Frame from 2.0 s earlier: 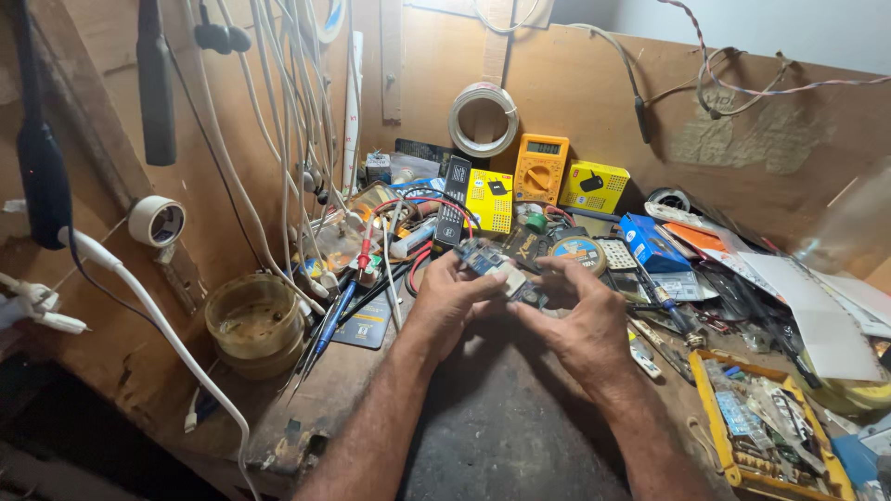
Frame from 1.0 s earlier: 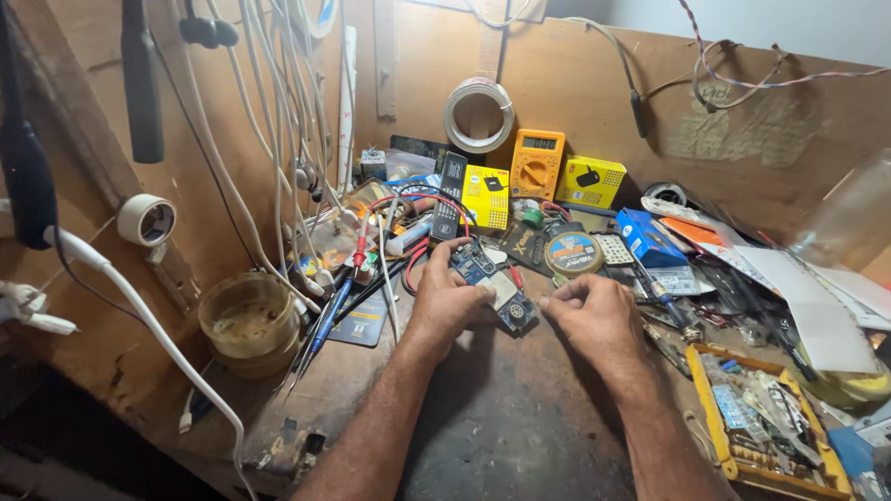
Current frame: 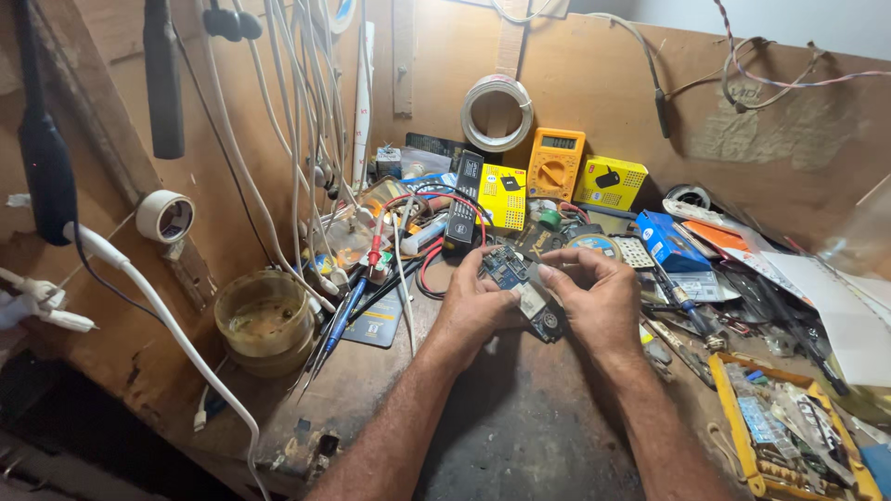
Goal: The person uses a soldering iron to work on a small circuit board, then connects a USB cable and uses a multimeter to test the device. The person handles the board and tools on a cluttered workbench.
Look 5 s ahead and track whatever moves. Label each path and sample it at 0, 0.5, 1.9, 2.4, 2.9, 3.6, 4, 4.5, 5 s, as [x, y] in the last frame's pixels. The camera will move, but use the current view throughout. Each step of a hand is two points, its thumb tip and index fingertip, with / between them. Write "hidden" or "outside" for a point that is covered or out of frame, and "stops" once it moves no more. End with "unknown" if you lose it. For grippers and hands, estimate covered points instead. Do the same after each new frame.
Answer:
small blue circuit board: [523, 294] [521, 292] [517, 290] [511, 283] [510, 282] [511, 284] [505, 279] [504, 279] [511, 285]
small silver metal shield cover: [537, 271] [532, 279] [520, 269] [516, 268] stops
right hand: [544, 271]/[544, 260] [539, 285]/[542, 272] [524, 275]/[534, 264] [519, 277]/[530, 267] [518, 278]/[532, 268] [524, 278]/[534, 272] [517, 274]/[531, 268] [511, 270]/[524, 265] [525, 266]/[532, 252]

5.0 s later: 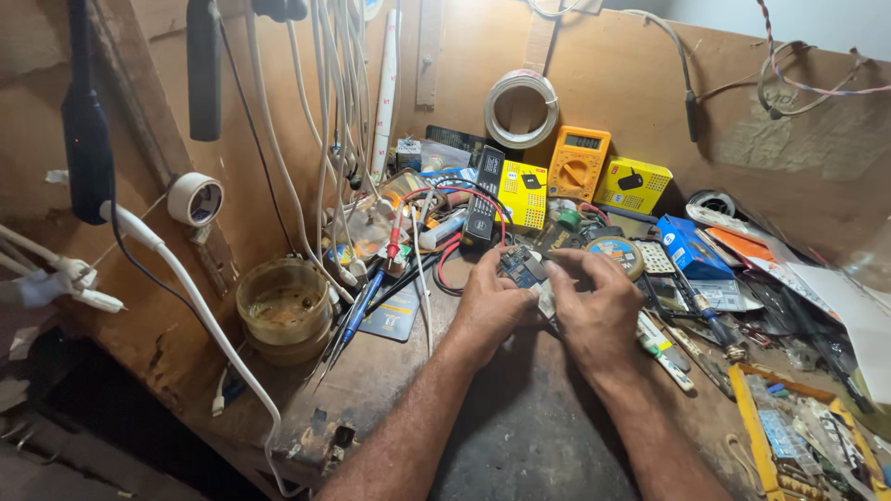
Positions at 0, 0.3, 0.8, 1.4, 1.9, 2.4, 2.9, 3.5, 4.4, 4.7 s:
small blue circuit board: [533, 284] [522, 278] [521, 279] [528, 282] [533, 280] [550, 295] [543, 297] [541, 298] [533, 291] [531, 288]
right hand: [551, 265]/[558, 251] [537, 286]/[534, 262] [543, 285]/[547, 260] [546, 277]/[561, 260] [543, 275]/[560, 270] [563, 265]/[571, 271] [555, 277]/[556, 265] [553, 277]/[554, 264] [542, 281]/[550, 265] [545, 277]/[552, 263]

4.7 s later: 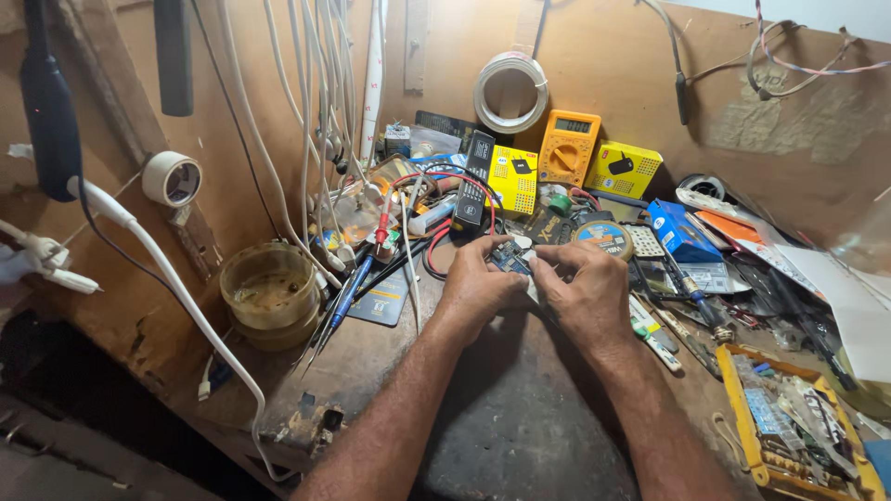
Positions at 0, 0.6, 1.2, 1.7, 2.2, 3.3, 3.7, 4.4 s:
right hand: [534, 261]/[541, 248] [530, 265]/[531, 251] [529, 266]/[536, 252] [529, 268]/[534, 254] [552, 260]/[550, 238] [534, 287]/[525, 270] [541, 278]/[532, 258] [543, 279]/[537, 257]

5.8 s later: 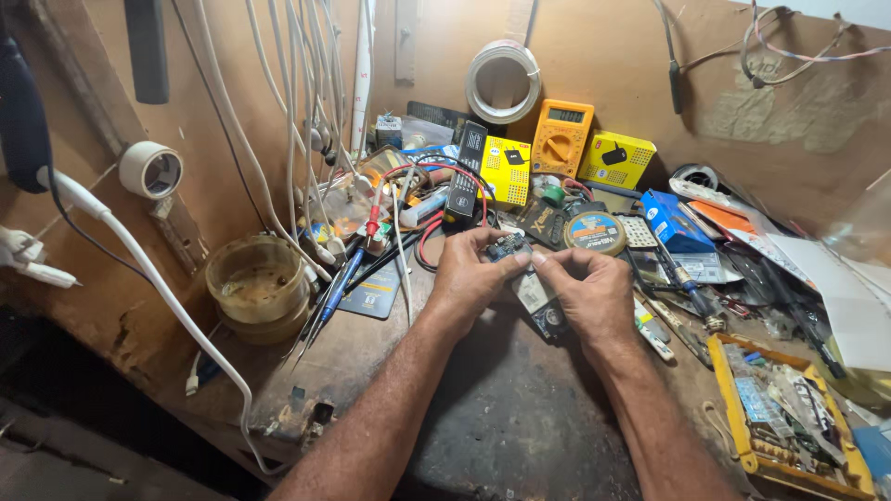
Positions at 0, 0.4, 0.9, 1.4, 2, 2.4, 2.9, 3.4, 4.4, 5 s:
small blue circuit board: [528, 287] [531, 294] [525, 287] [524, 285] [544, 259] [545, 261] [523, 238] [519, 238] [536, 244] [504, 235]
small silver metal shield cover: [526, 255] [526, 258] [524, 256] [522, 253] hidden hidden hidden hidden [519, 225] [501, 206]
left hand: [528, 256]/[520, 239] [530, 262]/[524, 239] [520, 253]/[520, 236] [518, 252]/[517, 236] [517, 228]/[531, 223] [521, 236]/[528, 218] [525, 246]/[525, 210] [526, 250]/[524, 208] [513, 246]/[514, 208] [493, 224]/[492, 207]
right hand: [538, 258]/[539, 265] [538, 252]/[536, 263] [532, 261]/[528, 261] [529, 261]/[529, 261] [565, 259]/[554, 248] [562, 254]/[551, 247] [538, 257]/[543, 248] [532, 266]/[540, 253] [561, 255]/[562, 239] [637, 230]/[631, 235]

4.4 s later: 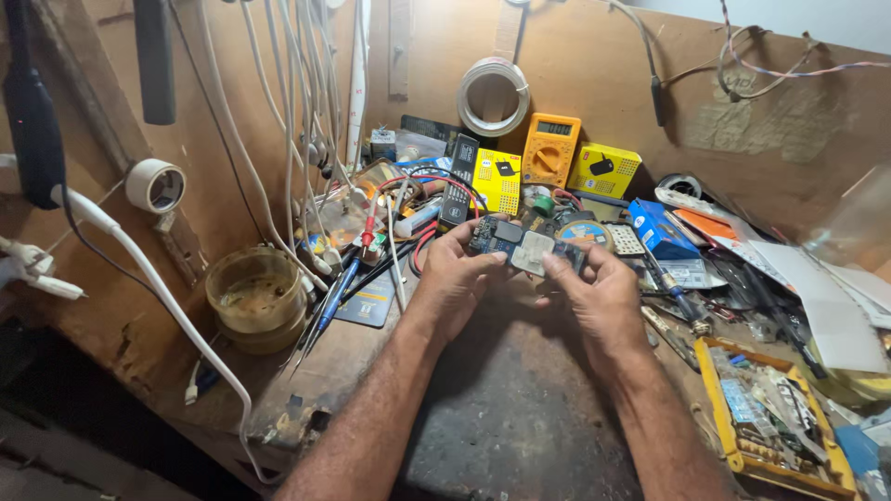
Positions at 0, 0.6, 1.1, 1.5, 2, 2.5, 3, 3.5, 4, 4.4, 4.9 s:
small blue circuit board: [526, 250] [496, 243] [507, 265] [507, 266] [523, 268] [546, 269] [535, 281] stops
small silver metal shield cover: [510, 232] [493, 215] [516, 241] [518, 243] [507, 254] [524, 262] [509, 286] [512, 292] [517, 297] stops
left hand: [504, 253]/[505, 217] [485, 232]/[484, 216] [501, 273]/[487, 221] [508, 276]/[507, 231] [514, 269]/[507, 236] [515, 256]/[523, 257] [518, 267]/[526, 263] [516, 269]/[523, 262] [519, 267]/[521, 264] [523, 274]/[526, 266] [524, 275]/[528, 264]
right hand: [550, 261]/[552, 246] [622, 237]/[617, 242] [547, 263]/[546, 266] [518, 279]/[520, 261] [549, 261]/[553, 248] [562, 257]/[583, 236] [557, 253]/[574, 234] [553, 265]/[560, 251] [554, 261]/[561, 245] [554, 265]/[559, 248] [546, 266]/[554, 244]

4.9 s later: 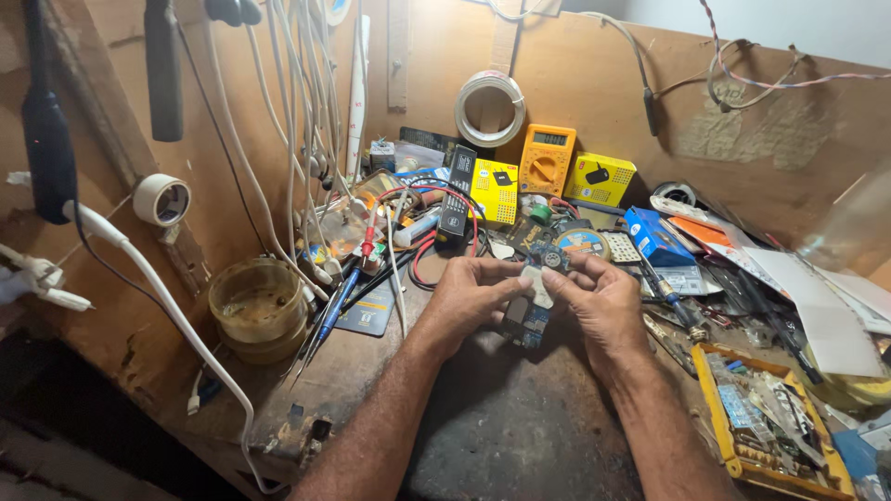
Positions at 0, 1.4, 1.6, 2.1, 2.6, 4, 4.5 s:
small blue circuit board: [535, 296] [536, 300] [535, 300] [562, 274] [572, 263] [558, 269] [558, 270]
small silver metal shield cover: [517, 310] [516, 314] [516, 315] [537, 279] [547, 264] [535, 272] [533, 272]
right hand: [546, 275]/[553, 254] [557, 259]/[560, 239] [550, 262]/[556, 249] [589, 251]/[603, 243] [603, 246]/[619, 242] [587, 250]/[601, 244] [587, 250]/[601, 244]

